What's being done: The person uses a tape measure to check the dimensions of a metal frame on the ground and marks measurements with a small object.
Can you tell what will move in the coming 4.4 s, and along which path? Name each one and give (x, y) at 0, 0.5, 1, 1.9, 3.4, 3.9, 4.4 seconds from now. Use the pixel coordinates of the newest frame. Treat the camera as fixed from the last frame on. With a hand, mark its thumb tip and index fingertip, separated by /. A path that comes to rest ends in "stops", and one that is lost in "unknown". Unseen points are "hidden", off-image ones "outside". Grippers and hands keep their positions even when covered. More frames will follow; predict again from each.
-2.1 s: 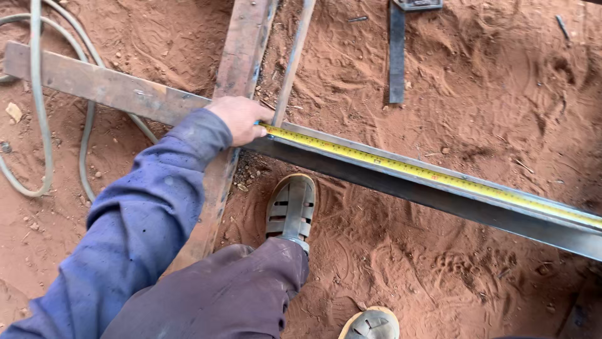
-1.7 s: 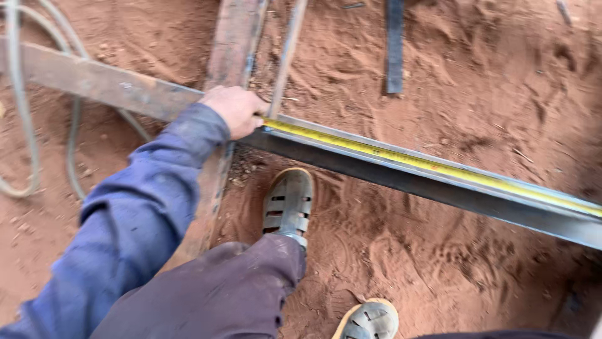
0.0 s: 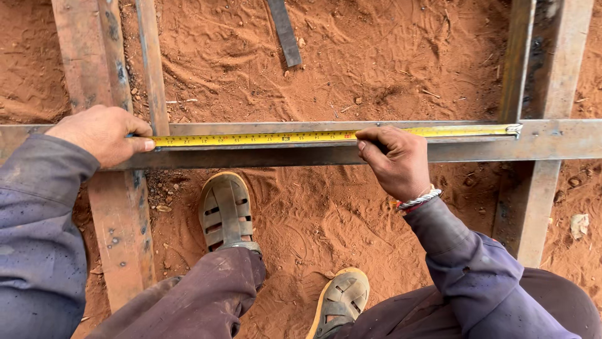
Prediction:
small white chalk piece: (357, 142) (353, 144) (352, 146) (353, 145) (364, 156) (431, 128) (430, 127)
left hand: (151, 146)/(149, 139) (152, 150)/(151, 141) (155, 151)/(152, 143) (157, 152)/(155, 145) (157, 155)/(155, 147) (153, 151)/(150, 150) (155, 154)/(150, 153)
right hand: (360, 143)/(359, 137) (356, 144)/(359, 142) (357, 148)/(358, 145) (357, 146)/(360, 145) (369, 157)/(374, 153) (431, 129)/(438, 126) (432, 129)/(438, 126)

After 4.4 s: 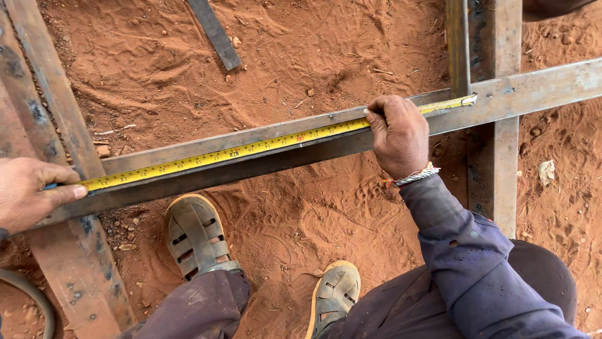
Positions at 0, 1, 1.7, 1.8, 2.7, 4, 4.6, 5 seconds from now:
tape measure with yellow blade and blue case: (263, 146) (264, 146) (270, 138) (269, 138) (273, 138) (265, 135) (275, 134) (267, 138)
small white chalk piece: (366, 111) (368, 113) (367, 109) (367, 108) (365, 107) (363, 101) (304, 143) (270, 149)
left hand: (82, 193)/(78, 193) (84, 194)/(79, 189) (85, 186)/(79, 180) (85, 188)/(80, 182) (85, 188)/(80, 181) (85, 184)/(79, 178) (89, 185)/(86, 177) (84, 190)/(86, 176)
right hand: (368, 113)/(373, 109) (370, 114)/(377, 114) (370, 112)/(376, 109) (369, 111)/(375, 108) (365, 108)/(372, 107) (365, 103)/(371, 99) (310, 141)/(310, 137) (274, 149)/(274, 144)

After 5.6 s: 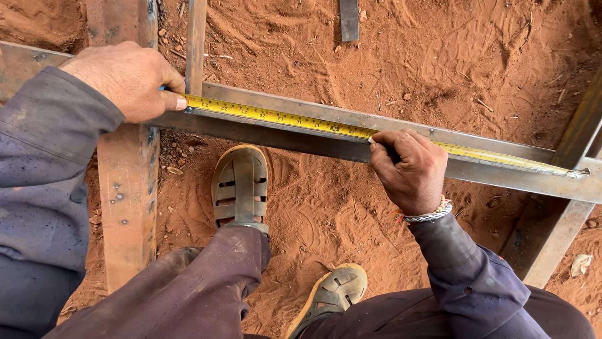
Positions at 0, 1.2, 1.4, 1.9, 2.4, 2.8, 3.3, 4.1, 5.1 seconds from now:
tape measure with yellow blade and blue case: (353, 131) (353, 130) (356, 130) (366, 132) (354, 130) (350, 130) (350, 130) stops
small white chalk piece: (371, 140) (368, 143) (372, 138) (421, 144) (442, 143) (450, 146) (447, 144) (449, 143) (457, 143)
left hand: (175, 105)/(177, 88) (176, 105)/(178, 90) (176, 103)/(178, 91) (184, 104)/(181, 98) (179, 102)/(175, 95) stops
right hand: (375, 142)/(377, 139) (376, 144)/(378, 143) (376, 141)/(380, 140) (426, 144)/(428, 143) (449, 147)/(452, 143) (459, 147)/(460, 145) (453, 149)/(456, 144) (456, 149)/(459, 145) (461, 147)/(462, 145)

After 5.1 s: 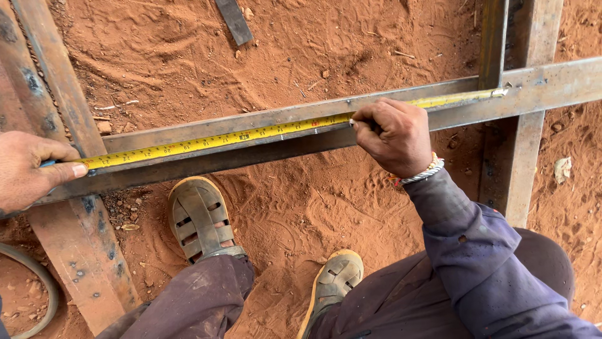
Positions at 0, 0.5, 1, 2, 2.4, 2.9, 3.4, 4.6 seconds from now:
tape measure with yellow blade and blue case: (277, 129) (305, 77) outside outside outside outside outside outside
small white chalk piece: (352, 121) (257, 97) (573, 255) outside hidden hidden hidden hidden
right hand: (357, 123)/(357, 122) (271, 111)/(283, 102) (575, 258)/(581, 254) outside outside outside outside outside

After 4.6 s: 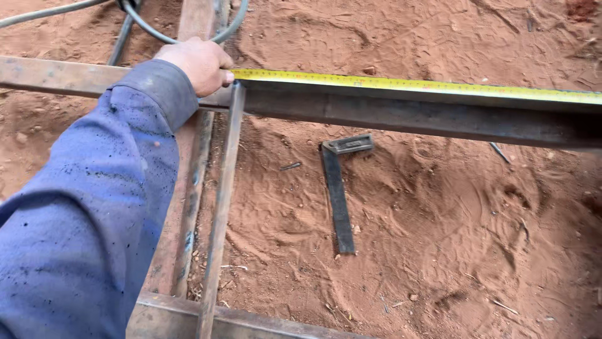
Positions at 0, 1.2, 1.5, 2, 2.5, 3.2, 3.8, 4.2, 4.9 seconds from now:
tape measure with yellow blade and blue case: (395, 85) (378, 78) (380, 81) (381, 81) (379, 85) (374, 85) (373, 85) (373, 83) (381, 82)
small white chalk piece: hidden hidden hidden (412, 97) (388, 95) (377, 91) (377, 93) (376, 90) (448, 88)
left hand: (229, 79)/(228, 73) (214, 70)/(218, 65) (214, 71)/(219, 61) (215, 74)/(222, 65) (215, 75)/(224, 68) (215, 73)/(223, 68) (219, 73)/(225, 67) (219, 70)/(226, 65) (218, 74)/(224, 70)
right hand: (569, 86)/(565, 86) (597, 94)/outside (445, 99)/(439, 102) (418, 91)/(417, 86) (392, 97)/(394, 94) (381, 93)/(383, 92) (381, 93)/(385, 93) (381, 89)/(385, 90) (452, 89)/(453, 90)

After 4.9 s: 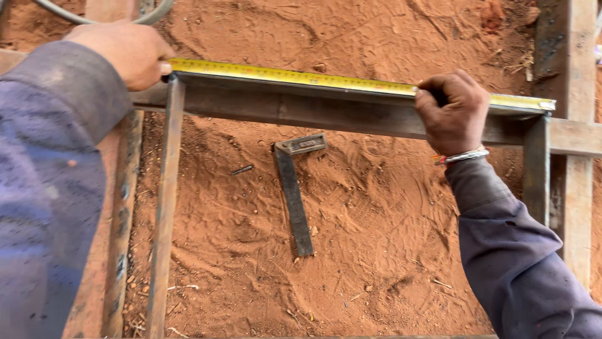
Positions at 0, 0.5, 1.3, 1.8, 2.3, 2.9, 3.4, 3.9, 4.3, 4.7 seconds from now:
tape measure with yellow blade and blue case: (346, 82) (340, 82) (339, 83) (338, 81) (340, 83) (321, 68) (306, 56) (234, 71) (210, 171) (155, 226)
small white chalk piece: (415, 89) (419, 98) (417, 95) (415, 96) (416, 97) (415, 94) (429, 112) (590, 204) (544, 213) (387, 174)
left hand: (162, 69)/(170, 65) (162, 68)/(167, 59) (164, 71)/(166, 61) (164, 69)/(165, 57) (164, 68)/(166, 63) (163, 69)/(165, 63) (158, 90)/(155, 86) (165, 145)/(169, 151) (183, 225)/(193, 240) (154, 283)/(164, 301)
right hand: (418, 90)/(419, 91) (428, 96)/(428, 96) (424, 95)/(425, 95) (423, 98)/(425, 100) (423, 97)/(426, 99) (423, 95)/(424, 96) (438, 107)/(437, 110) outside/(599, 204) (554, 217)/(554, 221) (402, 173)/(390, 173)

